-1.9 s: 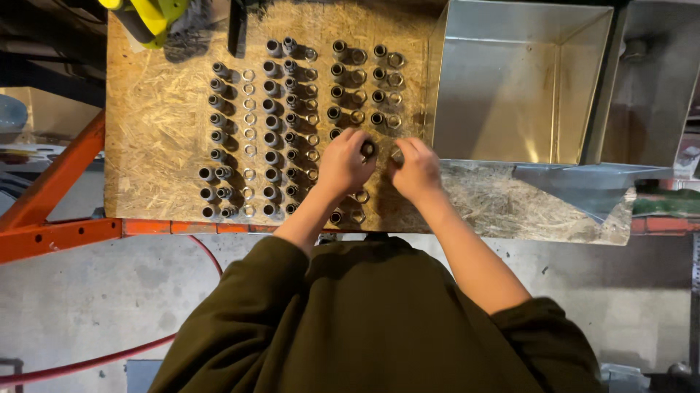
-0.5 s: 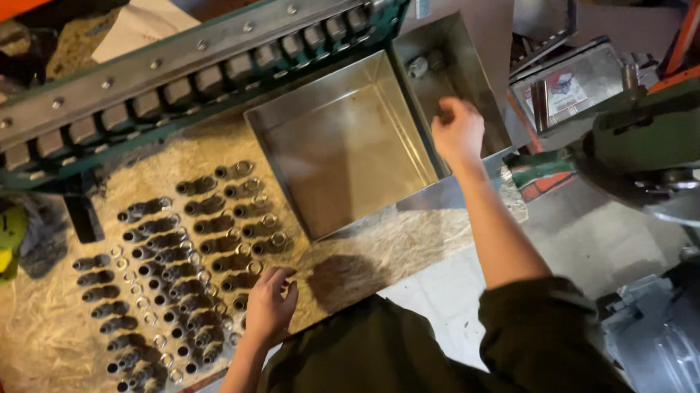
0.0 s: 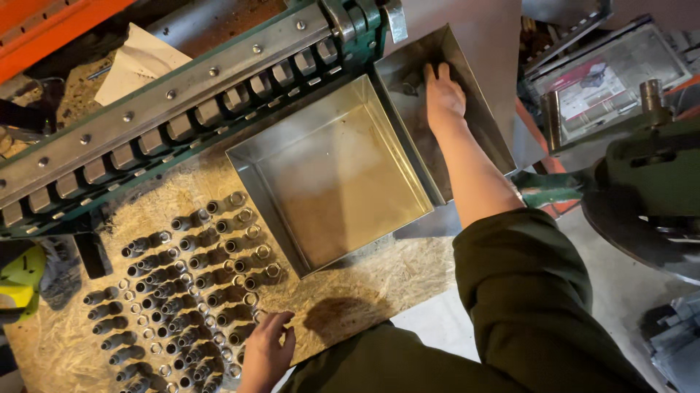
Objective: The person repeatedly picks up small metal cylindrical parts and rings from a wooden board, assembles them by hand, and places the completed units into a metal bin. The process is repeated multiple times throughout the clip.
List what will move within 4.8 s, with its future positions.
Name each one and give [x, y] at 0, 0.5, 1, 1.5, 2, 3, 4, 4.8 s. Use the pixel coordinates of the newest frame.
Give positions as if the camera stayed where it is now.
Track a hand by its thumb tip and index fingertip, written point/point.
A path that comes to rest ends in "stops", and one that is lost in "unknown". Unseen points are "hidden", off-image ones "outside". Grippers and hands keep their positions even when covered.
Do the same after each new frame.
gray metal cylindrical fitting: [429, 93] [427, 109] [425, 127] [269, 313] outside outside outside outside
thin metal locknut ring: hidden hidden hidden hidden [244, 369] outside [250, 381] [251, 376]
left hand: [291, 330]/[294, 317] [293, 332]/[300, 313] [301, 330]/[304, 315] [278, 340]/[275, 320] [242, 378]/[235, 352] outside/[231, 372] outside/[225, 386] [247, 392]/[236, 367]
right hand: [440, 110]/[431, 67] [438, 95]/[430, 70] [416, 131]/[424, 119] [283, 315]/[282, 284] outside/[222, 373] outside [243, 351]/[248, 355] [293, 305]/[276, 326]

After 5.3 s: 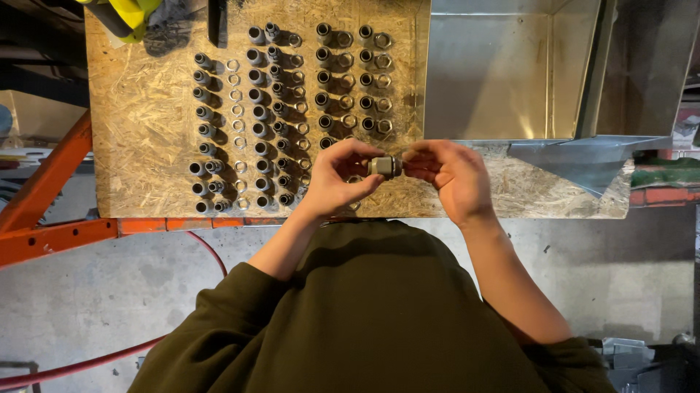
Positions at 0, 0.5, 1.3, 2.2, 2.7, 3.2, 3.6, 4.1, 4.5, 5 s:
right hand: [451, 141]/[415, 146] [388, 183]/[391, 157] stops

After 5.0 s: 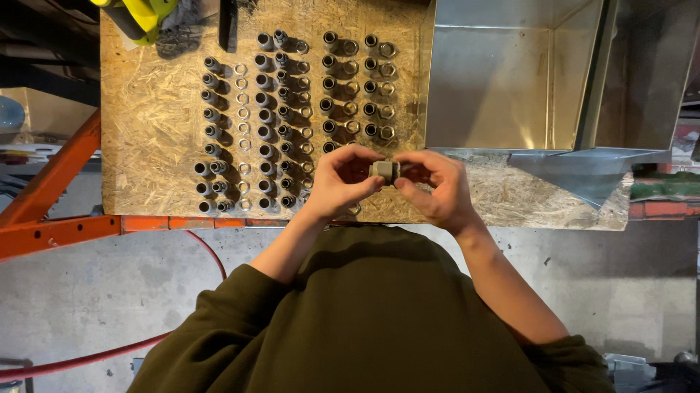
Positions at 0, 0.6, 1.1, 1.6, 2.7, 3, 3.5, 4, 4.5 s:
gray metal cylindrical fitting: [382, 171] [381, 171] [379, 170] [378, 171] [372, 170] [362, 161] [349, 174] [368, 159] [370, 159]
thin metal locknut ring: [396, 171] [395, 173] [392, 171] [393, 170] [386, 168] [395, 165] [385, 156] stops
left hand: [384, 180]/[381, 159] [384, 180]/[381, 159] [383, 177]/[380, 159] [379, 176]/[376, 157] [367, 161]/[369, 161] [357, 159]/[357, 152] [355, 181]/[343, 164] [369, 167]/[369, 154] [371, 171]/[369, 156]
right hand: [388, 184]/[394, 160] [386, 187]/[391, 162] [390, 182]/[390, 175] [381, 183]/[387, 160] [392, 179]/[386, 181] [388, 172]/[391, 159] [383, 165]/[385, 150] [390, 160]/[387, 149] [389, 164]/[388, 152]

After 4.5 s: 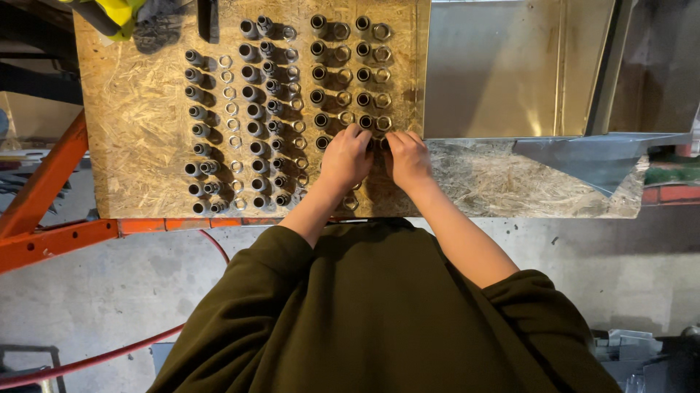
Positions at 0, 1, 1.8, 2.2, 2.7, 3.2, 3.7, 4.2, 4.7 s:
gray metal cylindrical fitting: hidden outside [659, 1] [660, 9] [446, 129] [361, 151] [347, 177] [352, 181] [352, 180]
left hand: [370, 157]/[367, 141] [376, 156]/[377, 138] [378, 147]/[380, 132] [378, 141]/[379, 129] [369, 146]/[369, 129] [369, 169]/[359, 139] [359, 184]/[351, 162] [361, 185]/[362, 162] [367, 173]/[363, 163]
right hand: [389, 149]/[387, 137] [567, 89]/[573, 80] [594, 10]/outside [638, 19]/[632, 6] [433, 133]/[436, 119] [376, 149]/[375, 141] [365, 182]/[369, 158] [368, 192]/[375, 162] [364, 193]/[370, 163]

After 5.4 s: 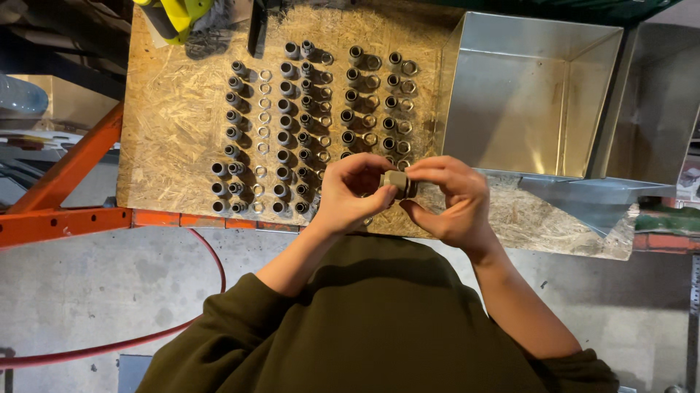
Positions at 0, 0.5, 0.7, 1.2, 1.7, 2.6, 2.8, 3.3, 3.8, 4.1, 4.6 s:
gray metal cylindrical fitting: [395, 184] [395, 184] [394, 183] [391, 181] [390, 178] [385, 177] [385, 176] [386, 172] [384, 175] stops
thin metal locknut ring: [409, 187] [409, 185] [409, 186] [404, 184] [401, 182] [396, 181] [397, 178] [398, 175] [397, 178] [398, 177] [396, 182]
left hand: [396, 190]/[393, 173] [394, 188]/[392, 171] [395, 189]/[392, 172] [394, 188]/[391, 170] [388, 176]/[391, 168] [383, 176]/[384, 167] [382, 173]/[384, 166] [384, 171]/[385, 163] [384, 173]/[384, 164] stops
right hand: [399, 201]/[408, 172] [398, 198]/[407, 171] [396, 200]/[407, 174] [395, 196]/[402, 174] [395, 193]/[396, 174] [393, 191]/[394, 173] [391, 194]/[392, 170] [389, 191]/[395, 165] [392, 188]/[397, 168] [389, 192]/[402, 163] [393, 192]/[396, 175]

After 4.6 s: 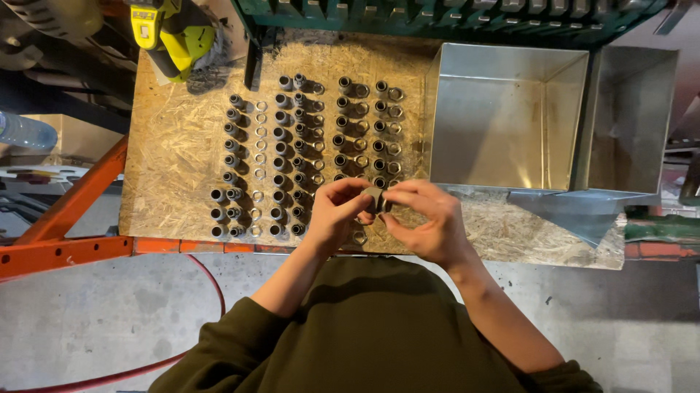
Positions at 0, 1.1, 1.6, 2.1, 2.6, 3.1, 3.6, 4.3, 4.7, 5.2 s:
gray metal cylindrical fitting: [373, 199] [372, 201] [370, 202] [369, 204] [371, 205] [373, 204] [374, 217] [379, 208] [377, 209] [372, 208]
thin metal locknut ring: [385, 201] [384, 202] [382, 205] [381, 207] [383, 209] [387, 209] [412, 214] [394, 209] [391, 209] [388, 209]
left hand: [374, 197]/[374, 188] [371, 199]/[371, 192] [369, 199]/[371, 192] [367, 200]/[369, 193] [368, 202]/[369, 195] [368, 200]/[370, 193] [378, 225]/[376, 208] [380, 220]/[376, 206] [377, 222]/[376, 202] [372, 217]/[369, 203]
right hand: [382, 210]/[383, 194] [379, 215]/[382, 194] [382, 216]/[378, 196] [376, 216]/[376, 200] [378, 219]/[378, 202] [390, 214]/[386, 202] [406, 220]/[414, 202] [393, 214]/[395, 199] [400, 212]/[390, 202] [397, 217]/[388, 205]

